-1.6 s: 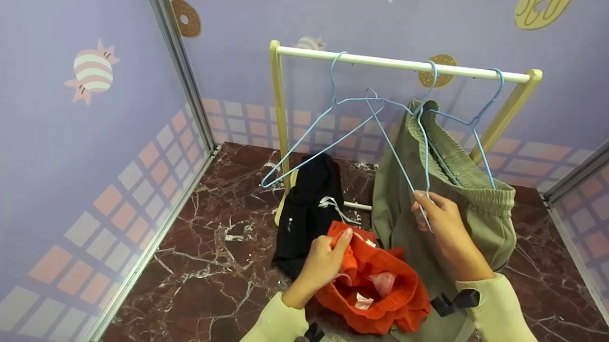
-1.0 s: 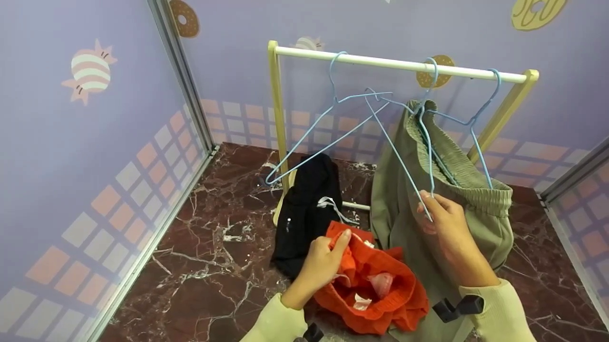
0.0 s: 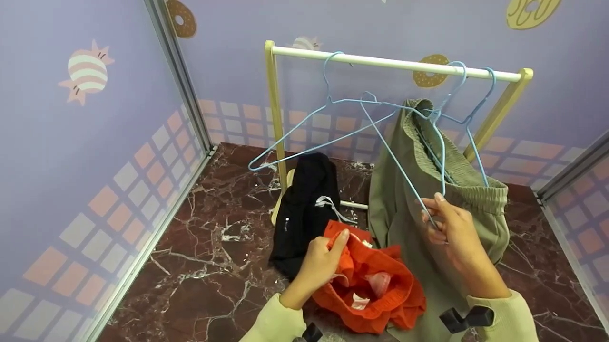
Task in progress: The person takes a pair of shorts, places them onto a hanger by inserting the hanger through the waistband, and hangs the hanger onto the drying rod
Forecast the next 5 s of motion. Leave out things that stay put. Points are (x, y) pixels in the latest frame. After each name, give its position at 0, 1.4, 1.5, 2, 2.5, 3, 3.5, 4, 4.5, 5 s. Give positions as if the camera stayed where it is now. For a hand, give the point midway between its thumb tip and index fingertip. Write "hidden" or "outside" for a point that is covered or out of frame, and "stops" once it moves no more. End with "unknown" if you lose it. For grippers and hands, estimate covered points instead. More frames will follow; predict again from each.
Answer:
orange shorts: (368, 282) (368, 282) (368, 282) (367, 280) (363, 277) (360, 275) (356, 273) stops
blue wire hanger: (420, 153) (410, 164) (408, 166) (408, 178) (415, 183) (410, 195) (411, 206) (417, 222) (420, 238) (414, 258)
left hand: (336, 243) (336, 243) (336, 242) (329, 235) (322, 228) (315, 224) (305, 221) (302, 220) (303, 214) (304, 207)
right hand: (423, 195) (420, 212) (421, 214) (423, 224) (434, 233) (439, 248) (447, 260) (464, 272) (477, 284) (479, 296)

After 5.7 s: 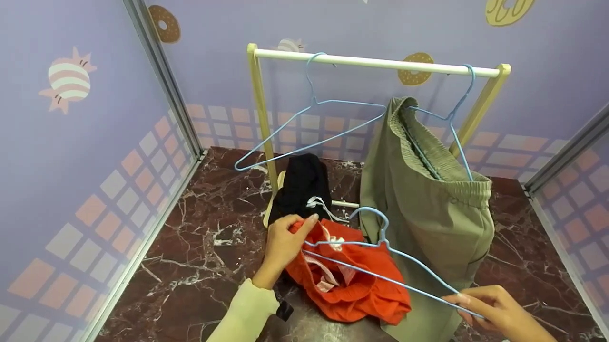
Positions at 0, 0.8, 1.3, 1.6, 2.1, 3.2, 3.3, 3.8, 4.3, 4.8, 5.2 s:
orange shorts: (348, 274) (352, 275) (354, 276) (353, 278) (356, 281) (356, 280) (356, 280) (357, 283) (356, 285) (358, 284) (360, 281)
blue wire hanger: (383, 263) (375, 264) (366, 262) (362, 261) (352, 262) (367, 257) (369, 257) (376, 259) (381, 261) (372, 254) (364, 250)
left hand: (308, 220) (314, 232) (319, 233) (325, 239) (346, 256) (336, 246) (336, 245) (338, 246) (341, 247) (332, 242) (327, 240)
right hand: (451, 295) (449, 295) (441, 289) (437, 291) (430, 292) (423, 288) (416, 287) (379, 270) (363, 274) (380, 270) (396, 267)

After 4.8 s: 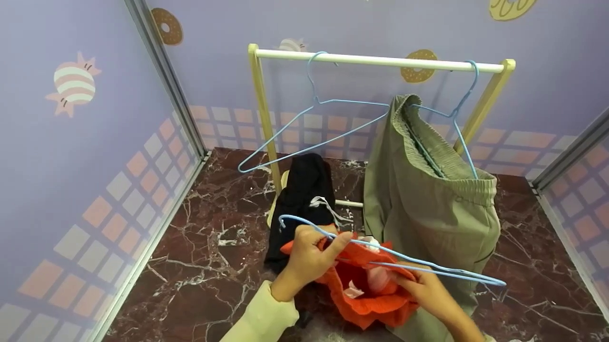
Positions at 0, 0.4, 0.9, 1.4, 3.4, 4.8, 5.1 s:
orange shorts: (362, 283) (363, 280) (367, 276) (371, 279) (348, 280) (355, 279) (359, 277)
blue wire hanger: (376, 254) (367, 250) (360, 247) (348, 248) (334, 251) (360, 248) (363, 248)
left hand: (335, 242) (330, 240) (324, 237) (321, 240) (326, 241) (317, 238) (316, 237)
right hand: (384, 270) (401, 266) (426, 256) (440, 257) (396, 276) (413, 276) (419, 276)

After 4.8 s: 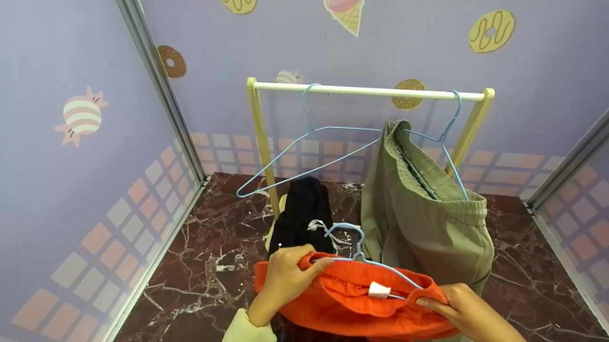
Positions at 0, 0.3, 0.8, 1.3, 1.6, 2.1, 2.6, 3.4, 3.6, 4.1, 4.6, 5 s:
orange shorts: (354, 302) (357, 301) (360, 302) (361, 302) (375, 297) (394, 287) (416, 269) (422, 235) (414, 228) (405, 216) (393, 209) (381, 205)
blue wire hanger: (358, 271) (361, 270) (363, 269) (367, 268) (381, 261) (407, 252) (444, 220) (457, 186) (444, 178) (429, 165) (419, 159) (400, 153)
left hand: (315, 261) (314, 260) (314, 266) (313, 261) (313, 249) (307, 233) (302, 239) (299, 251) (302, 254) (305, 254) (307, 251) (299, 252)
right hand: (412, 299) (418, 298) (421, 297) (426, 295) (440, 296) (472, 303) (493, 293) (482, 261) (469, 254) (448, 234) (432, 221) (415, 212)

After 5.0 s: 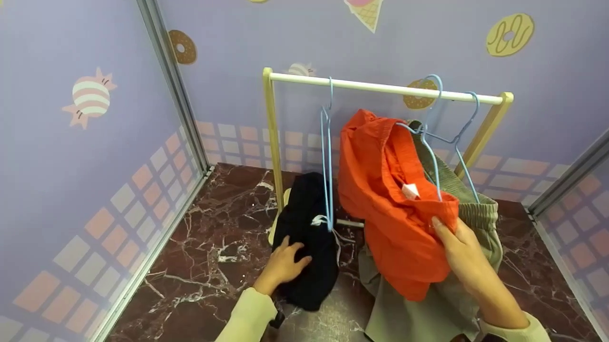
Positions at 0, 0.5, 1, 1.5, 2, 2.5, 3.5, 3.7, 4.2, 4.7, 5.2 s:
orange shorts: (396, 203) (385, 204) (385, 205) (381, 208) (386, 210) (385, 200) stops
blue wire hanger: (415, 153) (402, 153) (399, 153) stops
black shorts: (308, 240) (308, 240) (308, 240) (308, 241) (310, 242) (317, 245) (328, 250) (330, 252) stops
left hand: (303, 247) (292, 244) (289, 242) (290, 252) (295, 246) (302, 234) (322, 239) (330, 243) (351, 256) (363, 271) (355, 264)
right hand: (426, 212) (416, 209) (410, 201) (408, 206) (410, 226) (460, 233) (350, 258) (345, 253) (345, 249) (353, 246) (356, 250)

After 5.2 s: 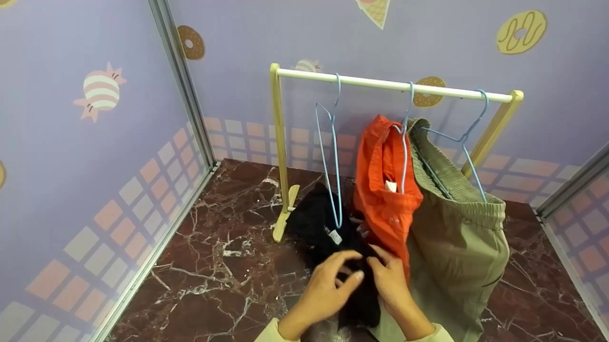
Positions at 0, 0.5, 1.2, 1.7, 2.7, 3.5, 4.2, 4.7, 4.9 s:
black shorts: (336, 250) (343, 257) (349, 266) (354, 268) (352, 270) (349, 273) (346, 280) stops
left hand: (359, 260) (336, 243) (315, 242) (310, 245) (312, 239) (312, 242) (315, 244) stops
right hand: (360, 247) (362, 250) (376, 252) (389, 249) (381, 251) (379, 257) (380, 257) (376, 256) (373, 253)

